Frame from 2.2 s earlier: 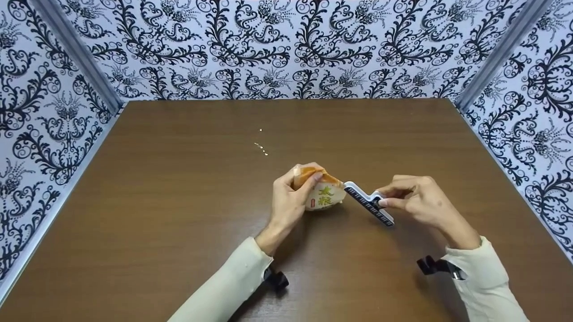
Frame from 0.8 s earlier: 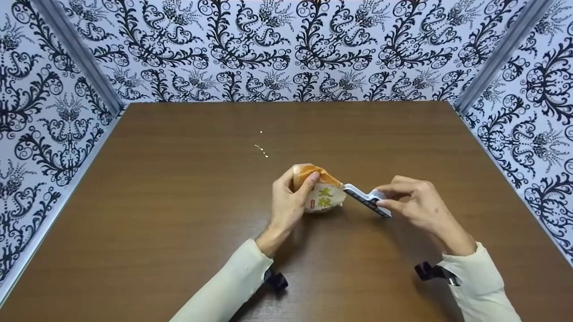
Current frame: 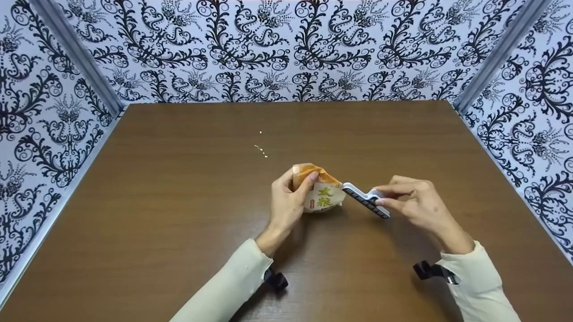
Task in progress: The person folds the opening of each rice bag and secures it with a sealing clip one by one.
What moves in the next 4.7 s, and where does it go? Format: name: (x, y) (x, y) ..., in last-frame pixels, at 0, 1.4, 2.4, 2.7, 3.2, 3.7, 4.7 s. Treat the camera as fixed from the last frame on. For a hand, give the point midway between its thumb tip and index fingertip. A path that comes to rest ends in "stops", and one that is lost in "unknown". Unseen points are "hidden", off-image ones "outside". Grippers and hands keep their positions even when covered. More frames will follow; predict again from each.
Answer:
white and black sealing clip: (367, 199) (365, 195) (363, 195) (362, 194) (360, 193) (357, 193) (353, 191)

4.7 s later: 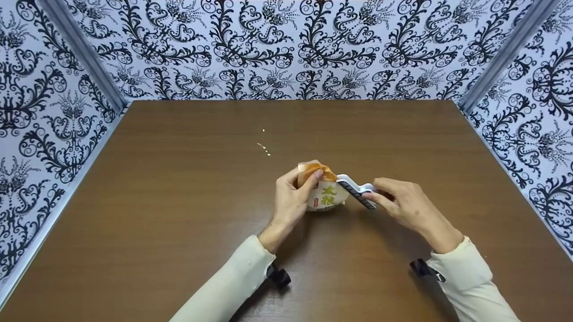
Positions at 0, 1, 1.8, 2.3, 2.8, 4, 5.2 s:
white and black sealing clip: (356, 191) (355, 190) (353, 188) (353, 188) (353, 187) (351, 186) (346, 184)

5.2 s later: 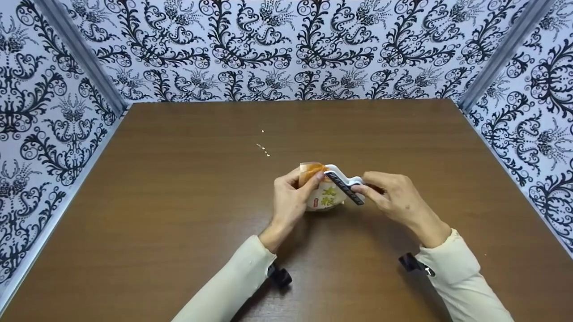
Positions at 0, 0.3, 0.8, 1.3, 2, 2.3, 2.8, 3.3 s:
right hand: (363, 192) (362, 191) (361, 191) (359, 189) (357, 189) (357, 188) (356, 189) (352, 186)

